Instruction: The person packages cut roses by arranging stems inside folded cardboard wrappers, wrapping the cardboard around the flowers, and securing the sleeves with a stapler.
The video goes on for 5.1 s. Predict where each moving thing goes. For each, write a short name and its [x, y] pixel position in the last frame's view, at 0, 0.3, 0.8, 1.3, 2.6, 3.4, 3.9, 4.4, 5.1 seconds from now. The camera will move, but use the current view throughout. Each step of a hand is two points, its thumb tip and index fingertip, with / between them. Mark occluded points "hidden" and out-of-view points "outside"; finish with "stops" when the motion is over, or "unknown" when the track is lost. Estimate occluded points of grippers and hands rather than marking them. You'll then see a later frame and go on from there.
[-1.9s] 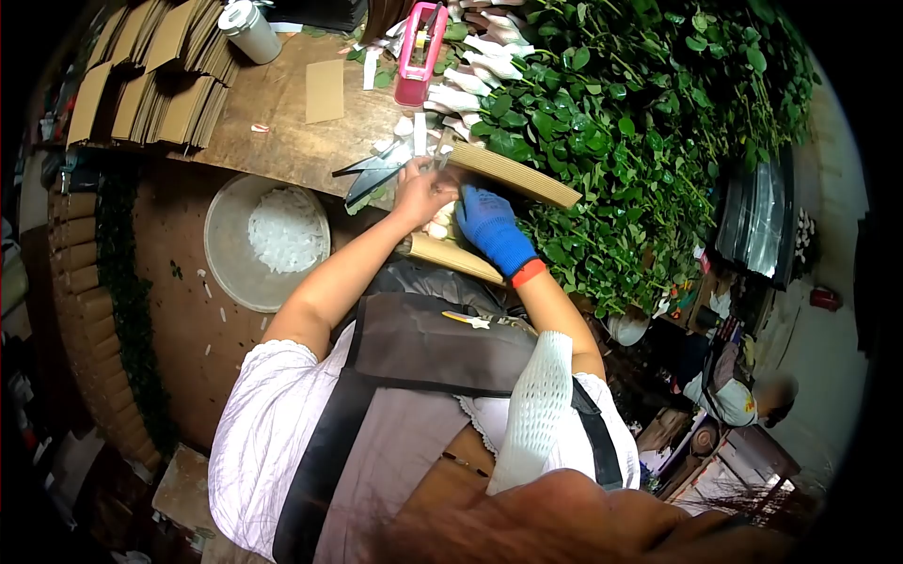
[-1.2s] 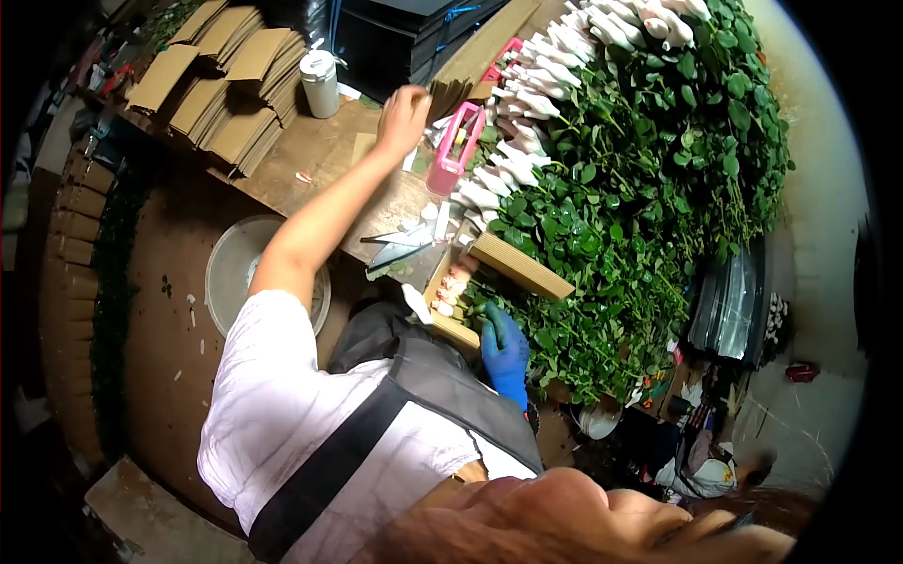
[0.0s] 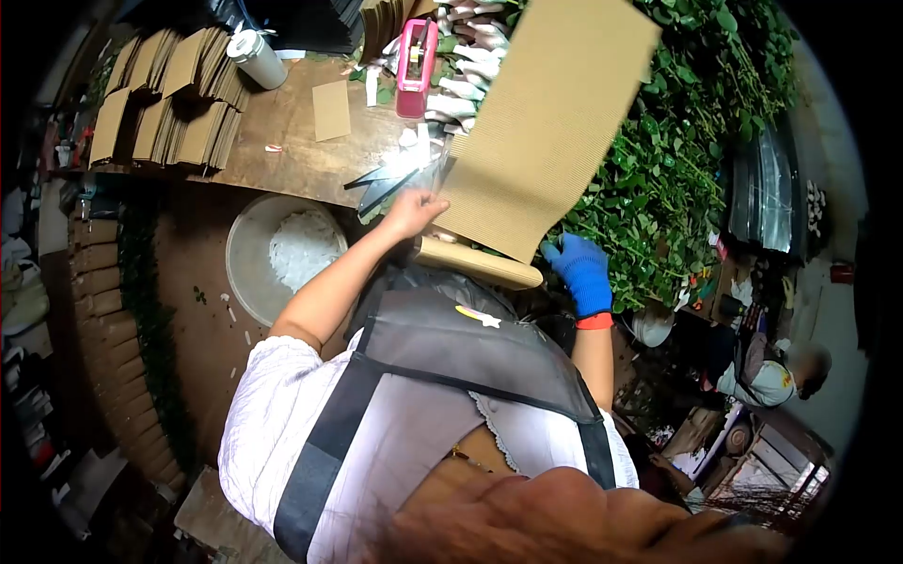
large corrugated cardboard sheet: [543, 127] [525, 141] [524, 126] [530, 126] [523, 139] [518, 141] [515, 140] [516, 139] [525, 140]
small cardboard card: [332, 110] [332, 110] [332, 110] [332, 110] [482, 215] [473, 215] [470, 214] [470, 213] [478, 210]
stack of small cardboard cards: [110, 127] [110, 127] [110, 127] [110, 127] [110, 127] [110, 127] [112, 124] [120, 113] [111, 151]
left hand: [446, 206]/[434, 212] [436, 222]/[416, 222] [473, 228]/[486, 197] [471, 235]/[482, 206] [477, 231]/[488, 199] [259, 177]/[260, 175] [90, 149]/[95, 179] [100, 130]/[103, 153] [96, 177]/[101, 173]
right hand: [543, 247]/[561, 252] [481, 239]/[473, 228] [484, 241]/[474, 219] [438, 161]/[439, 130] [494, 220]/[485, 201] [483, 212]/[492, 224] stops

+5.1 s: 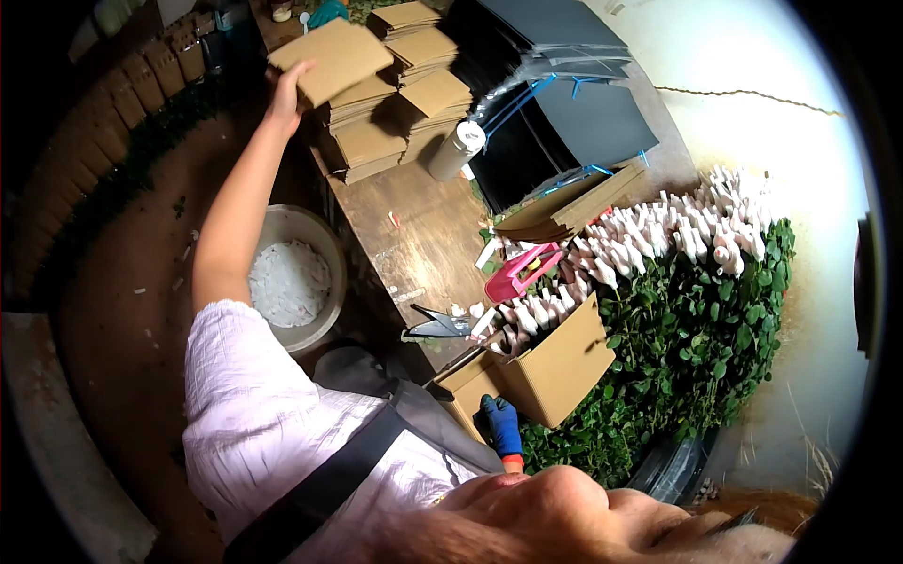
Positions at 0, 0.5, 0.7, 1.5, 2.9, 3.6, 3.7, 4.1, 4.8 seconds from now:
large corrugated cardboard sheet: [545, 372] [537, 368] [536, 372] [545, 373] [526, 383] [525, 386] [530, 390] stops
stack of small cardboard cards: [333, 59] [427, 258] [441, 250] [452, 272] stops
long-stemmed rose: hidden hidden hidden hidden [587, 382] [511, 446] [503, 452] stops
left hand: [312, 60]/[307, 58] [424, 264]/[397, 240] [430, 253]/[398, 230] [455, 397]/[484, 389] [459, 401]/[480, 384] [457, 406]/[492, 374] [465, 413]/[492, 392] [462, 407]/[475, 407] [466, 414]/[501, 395]
right hand: [485, 397]/[484, 410] [484, 395]/[484, 407] [485, 395]/[484, 407] [473, 419]/[471, 418] [602, 415]/[605, 408] [539, 493]/[544, 483] [522, 490]/[527, 485] [590, 401]/[603, 394] [522, 489]/[526, 478]

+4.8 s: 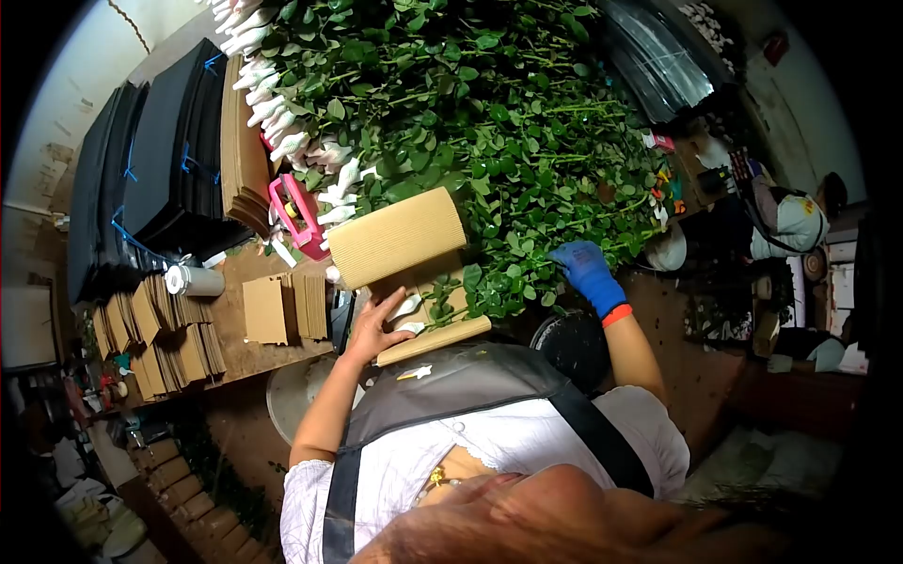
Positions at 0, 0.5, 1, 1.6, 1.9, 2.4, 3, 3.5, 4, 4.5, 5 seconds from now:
long-stemmed rose: hidden [446, 124] [448, 123] [497, 119] [519, 175] [498, 266] [484, 281] [481, 285] hidden hidden hidden
long-stemmed rose: hidden hidden hidden hidden hidden hidden [442, 150] [477, 167] [475, 275] stops
long-stemmed rose: hidden hidden hidden hidden hidden hidden hidden hidden hidden [426, 157] [456, 147]
left hand: [414, 336]/[405, 291] [408, 323]/[407, 308] [407, 323]/[406, 311] [408, 321]/[406, 306] [409, 321]/[401, 312] [408, 318]/[391, 288] [409, 317]/[404, 296] [404, 310]/[396, 297] [406, 306]/[394, 286] stops
right hand: [566, 270]/[554, 260] [499, 117]/[497, 113] [531, 111]/[515, 102] [623, 93]/[601, 69] [649, 178]/[637, 161] [607, 231]/[591, 217] [487, 157]/[479, 148] [567, 179]/[541, 165] [509, 240]/[500, 228] [512, 126]/[490, 111] [538, 122]/[512, 97]

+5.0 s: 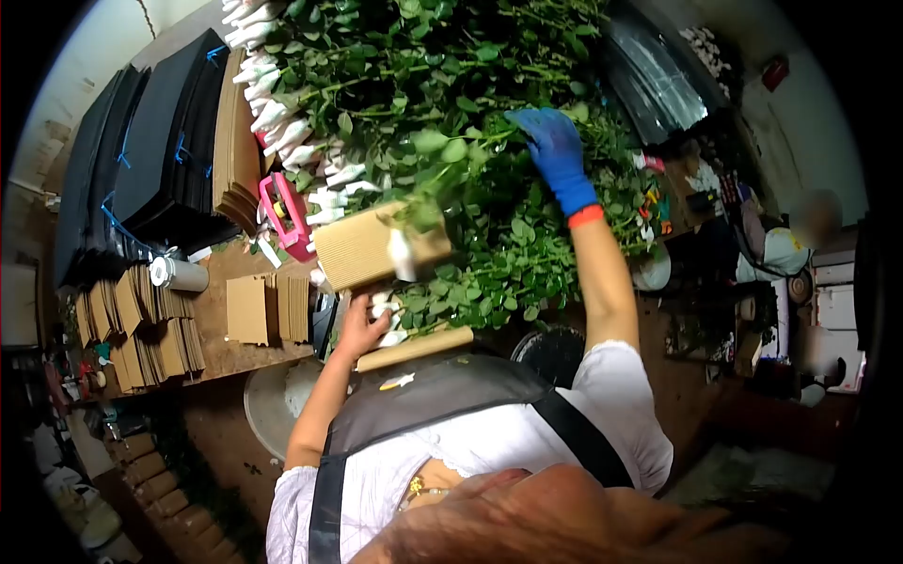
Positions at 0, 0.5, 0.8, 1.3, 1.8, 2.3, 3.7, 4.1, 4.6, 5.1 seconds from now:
long-stemmed rose: [449, 158] [432, 278] [441, 287] [467, 269] [462, 269] [459, 270] [462, 274] [444, 273] stops
white foam bud nets: hidden hidden hidden [386, 308] [377, 316] [368, 314] [369, 330] [340, 354] [362, 354] [327, 379]
left hand: [388, 313]/[376, 293] [390, 316]/[377, 296] [387, 312]/[376, 301] [389, 311]/[377, 299] [361, 295]/[361, 304] [363, 300]/[351, 299] [373, 336]/[366, 339] [351, 351]/[342, 351] [377, 343]/[372, 347] [327, 362]/[333, 369]
right hand: [532, 138]/[508, 111] [523, 227]/[482, 216] [533, 249]/[508, 238] [410, 303]/[413, 288] [401, 287]/[411, 281] [403, 289]/[410, 282] [410, 314]/[410, 295] [398, 324]/[403, 312] [403, 334]/[411, 326] [407, 335]/[413, 324]

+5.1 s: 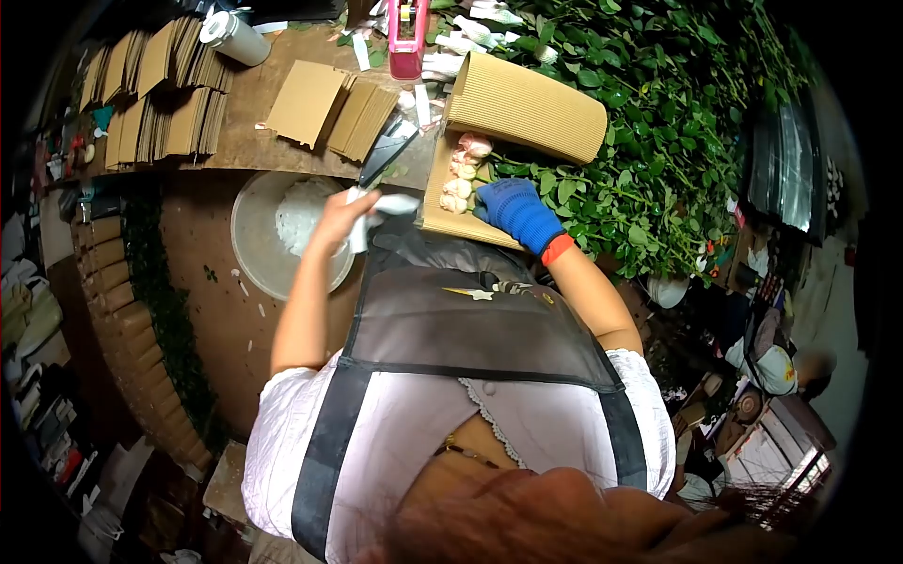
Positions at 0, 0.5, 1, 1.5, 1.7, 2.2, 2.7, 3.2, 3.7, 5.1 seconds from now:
large corrugated cardboard sheet: [525, 116] [525, 116] [525, 116] [525, 116] [525, 116] [525, 116] [525, 116] [522, 109] [497, 214] [485, 213]
long-stemmed rose: [562, 176] [562, 176] [562, 176] [562, 176] [562, 176] [566, 174] [567, 172] [537, 163] hidden hidden
small cardboard card: hidden hidden hidden hidden hidden hidden hidden [372, 123] [372, 123] [355, 117]
left hand: [376, 196]/[375, 206] [457, 209]/[445, 151] [459, 197]/[452, 150] [461, 190]/[450, 160] [464, 182]/[451, 165] [462, 181]/[449, 154] [465, 170]/[453, 150] [465, 167]/[459, 141] [451, 150]/[437, 131] [481, 207]/[506, 171]
right hand: [479, 211]/[489, 202] [480, 209]/[488, 202] [471, 198]/[479, 189] [476, 183]/[483, 175] [494, 181]/[496, 167] [473, 167]/[486, 162] [489, 159]/[483, 146] [566, 144]/[564, 124] [552, 196]/[544, 166] [355, 116]/[366, 133]

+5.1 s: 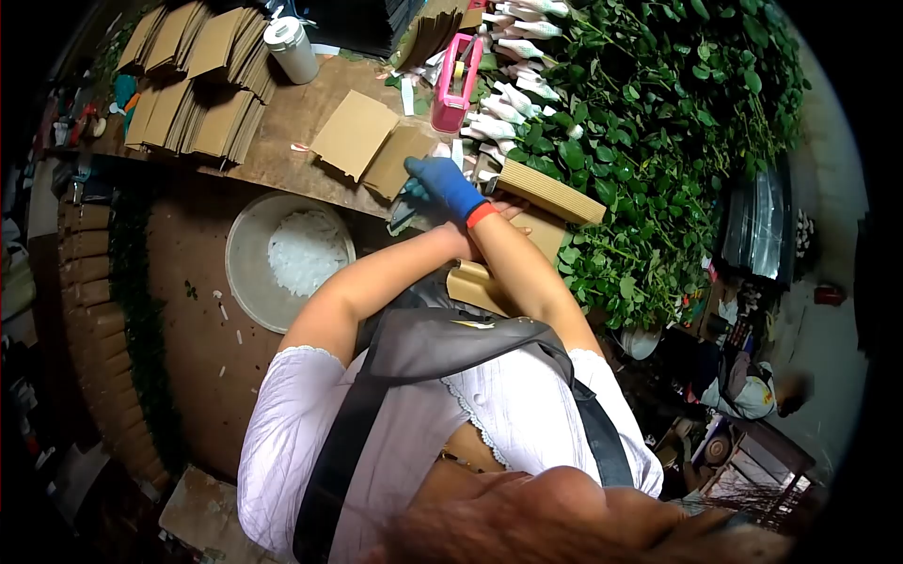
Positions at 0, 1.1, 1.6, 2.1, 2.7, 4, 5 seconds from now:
large corrugated cardboard sheet: [501, 265] [499, 270] [512, 252] [526, 239] [521, 251] stops
small cardboard card: [399, 159] [496, 233] [506, 232] [509, 225] [504, 235] stops
left hand: [503, 260]/[528, 230] [488, 233]/[495, 222] [494, 245]/[496, 238] stops
right hand: [404, 158]/[408, 177] [513, 233]/[517, 249] [508, 297]/[507, 262] [734, 340]/[677, 268] [712, 400]/[682, 334] [637, 172]/[640, 162] [675, 178]/[684, 157]

